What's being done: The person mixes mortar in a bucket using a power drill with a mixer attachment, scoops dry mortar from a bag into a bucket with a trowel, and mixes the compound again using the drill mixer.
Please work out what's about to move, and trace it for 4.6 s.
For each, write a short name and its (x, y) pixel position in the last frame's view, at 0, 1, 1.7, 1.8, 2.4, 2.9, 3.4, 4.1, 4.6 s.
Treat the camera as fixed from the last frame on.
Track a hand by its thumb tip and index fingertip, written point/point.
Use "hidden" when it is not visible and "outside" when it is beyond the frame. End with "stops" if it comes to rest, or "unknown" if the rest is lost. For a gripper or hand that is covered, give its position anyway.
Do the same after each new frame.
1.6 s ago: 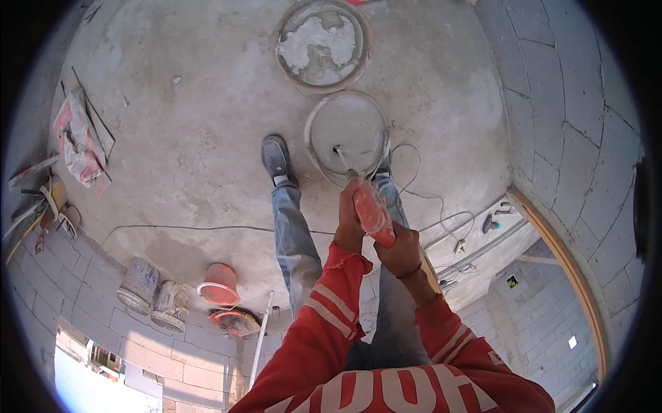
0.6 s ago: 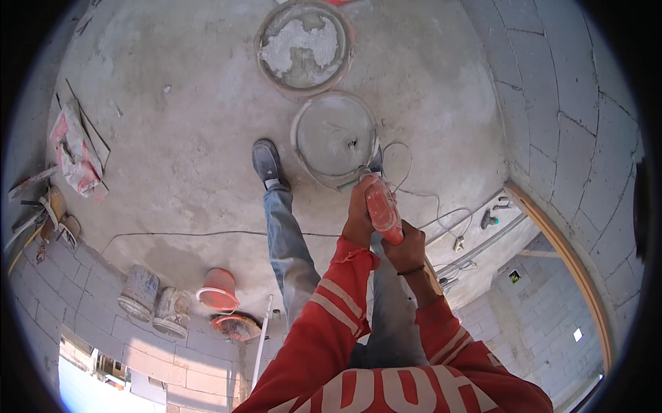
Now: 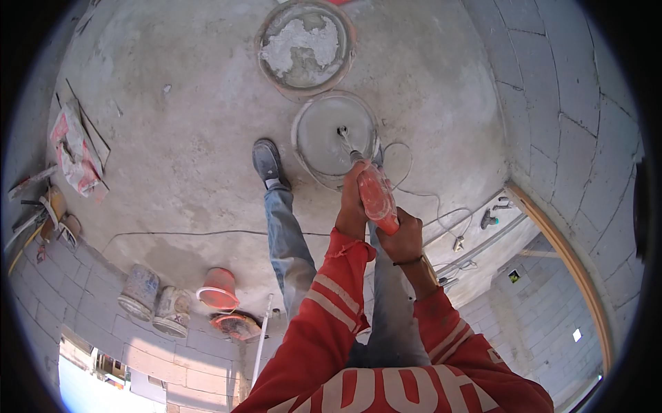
red power drill with mixer attachment: (374, 192) (357, 196) (354, 212) (356, 214) (374, 203) (365, 189) (354, 213) (366, 197) (358, 192)
left hand: (366, 161)/(369, 166) (343, 164)/(352, 170) (340, 182)/(349, 185) (342, 184)/(352, 187) (365, 172)/(371, 177) (353, 156)/(361, 161) (342, 183)/(352, 187) (356, 165)/(363, 171) (346, 160)/(354, 164)
right hand: (381, 226)/(387, 217) (363, 227)/(370, 219) (362, 243)/(371, 237) (364, 244)/(373, 238) (381, 234)/(389, 228) (372, 222)/(379, 214) (364, 244)/(372, 238) (371, 231)/(380, 223) (366, 225)/(376, 219)

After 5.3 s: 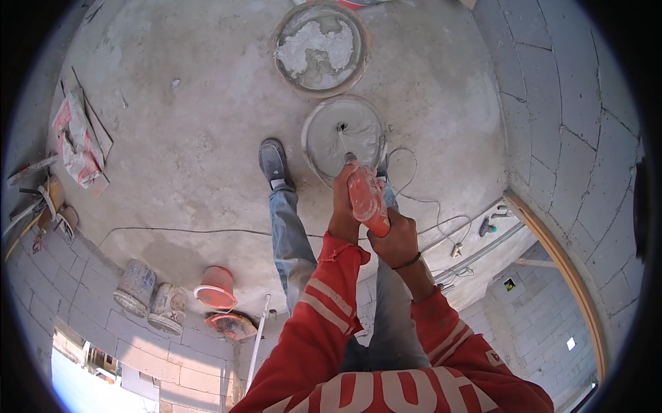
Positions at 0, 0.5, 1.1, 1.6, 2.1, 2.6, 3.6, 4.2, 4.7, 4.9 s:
red power drill with mixer attachment: (365, 194) (360, 197) (351, 201) (350, 204) (347, 210) (345, 212) (346, 216) stops
left hand: (353, 162)/(364, 168) (349, 167)/(360, 172) (340, 169)/(352, 175) (340, 173)/(351, 178) (334, 180)/(345, 183) (332, 181)/(345, 185) (335, 187)/(346, 190) stops
right hand: (371, 227)/(382, 222) (370, 231)/(379, 221) (358, 236)/(368, 231) (358, 239)/(366, 233) (354, 242)/(365, 238) (350, 243)/(361, 240) (352, 247)/(361, 242) stops

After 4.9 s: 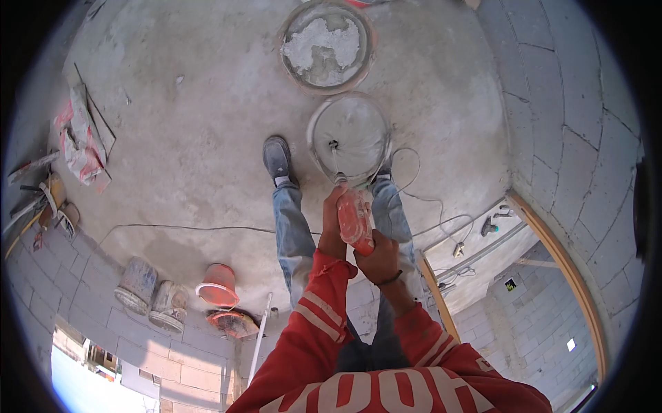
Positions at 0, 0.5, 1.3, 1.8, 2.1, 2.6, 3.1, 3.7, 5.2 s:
red power drill with mixer attachment: (354, 215) (354, 217) (354, 217) (354, 217) (359, 215) (367, 211) (376, 203) (374, 199) (361, 173)
left hand: (343, 186)/(351, 188) (342, 188)/(355, 191) (344, 188)/(352, 190) (343, 191)/(352, 194) (348, 185)/(357, 189) (359, 178)/(368, 183) (367, 174)/(373, 177) (365, 168)/(372, 173) (347, 153)/(359, 152)
right hand: (357, 247)/(366, 243) (358, 249)/(367, 245) (359, 247)/(367, 243) (358, 250)/(367, 248) (361, 247)/(370, 244) (371, 242)/(379, 238) (378, 236)/(385, 231) (377, 233)/(384, 227) outside

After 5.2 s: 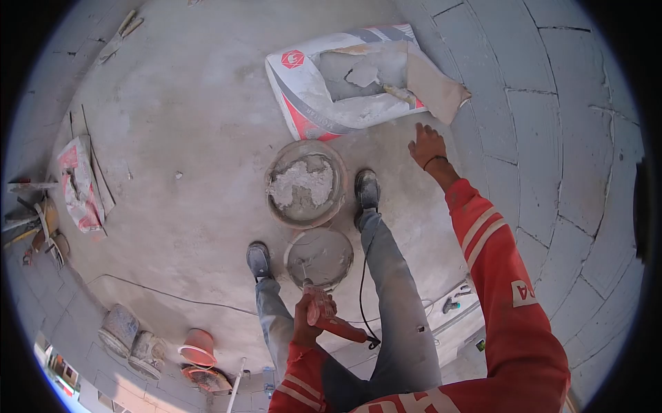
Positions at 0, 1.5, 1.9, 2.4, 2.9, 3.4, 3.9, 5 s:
red power drill with mixer attachment: (320, 307) (352, 291) (344, 296) (347, 298) (348, 297) (348, 292) (340, 303) (331, 315)
metal trowel with wooden handle: (379, 84) (382, 73) (389, 68) (376, 82) (351, 91) (355, 90) (372, 98) (376, 125)
left hand: (311, 293)/(320, 290) (344, 284)/(354, 281) (332, 298)/(344, 291) (340, 300)/(349, 291) (341, 297)/(351, 288) (340, 292)/(351, 285) (332, 305)/(343, 295) (319, 318)/(332, 307)
right hand: (413, 144)/(417, 128) (394, 97)/(397, 88) (402, 88)/(401, 77) (392, 89)/(391, 84) (363, 89)/(361, 86) (374, 91)/(374, 90) (401, 108)/(398, 97) (400, 145)/(400, 131)

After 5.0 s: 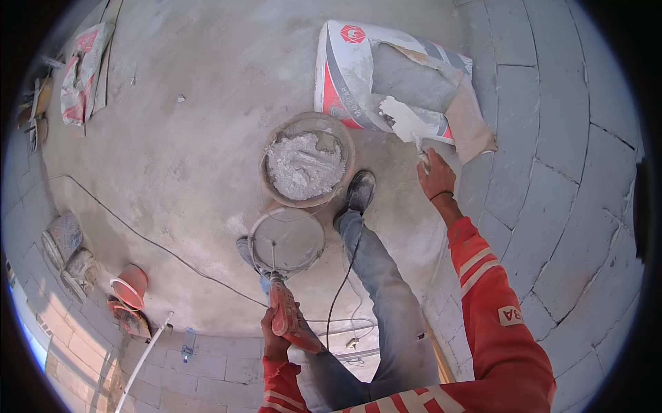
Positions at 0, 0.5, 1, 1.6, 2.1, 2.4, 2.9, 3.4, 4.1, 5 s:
red power drill with mixer attachment: (282, 307) (286, 299) (290, 294) (289, 302) (277, 308) (274, 310) (272, 310) (273, 311) (282, 309) (282, 311)
metal trowel with wooden handle: (412, 132) (414, 83) (391, 89) (420, 106) (347, 152) (340, 155) (343, 163) (340, 179) (370, 153) (410, 102)
left hand: (270, 306)/(286, 298) (270, 297)/(290, 289) (275, 292)/(294, 286) (275, 302)/(292, 292) (263, 306)/(282, 297) (262, 308)/(282, 300) (262, 308)/(281, 301) (262, 309)/(281, 300) (270, 305)/(286, 296) (276, 290)/(285, 292)
right hand: (420, 163)/(427, 150) (421, 88)/(421, 82) (401, 91)/(401, 85) (438, 124)/(439, 114) (359, 180)/(363, 169) (345, 188)/(350, 180) (348, 204)/(355, 196) (354, 214)/(357, 204) (383, 187)/(390, 175) (279, 335)/(288, 326)

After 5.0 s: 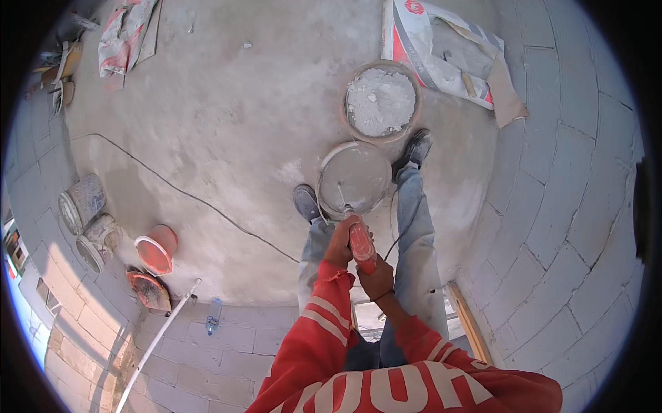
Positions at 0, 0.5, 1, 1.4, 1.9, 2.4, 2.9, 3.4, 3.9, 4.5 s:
red power drill with mixer attachment: (360, 240) (347, 241) (365, 251) (390, 270) (442, 308) (451, 194) (404, 112) (409, 106) (407, 124) (414, 163)
left hand: (355, 216)/(361, 221) (346, 217)/(353, 224) (364, 228)/(375, 235) (386, 247)/(394, 250) (437, 283)/(444, 284) (452, 174)/(452, 183) (410, 90)/(411, 102) (402, 84)/(418, 97) (390, 100)/(408, 107) (404, 141)/(416, 149)
right hand: (357, 266)/(366, 256) (350, 267)/(360, 263) (371, 278)/(381, 269) (400, 295)/(407, 283) (447, 333)/(456, 321) (457, 236)/(468, 229) (398, 145)/(411, 143) (429, 129)/(431, 123) (431, 148)/(430, 129) (430, 188)/(436, 180)

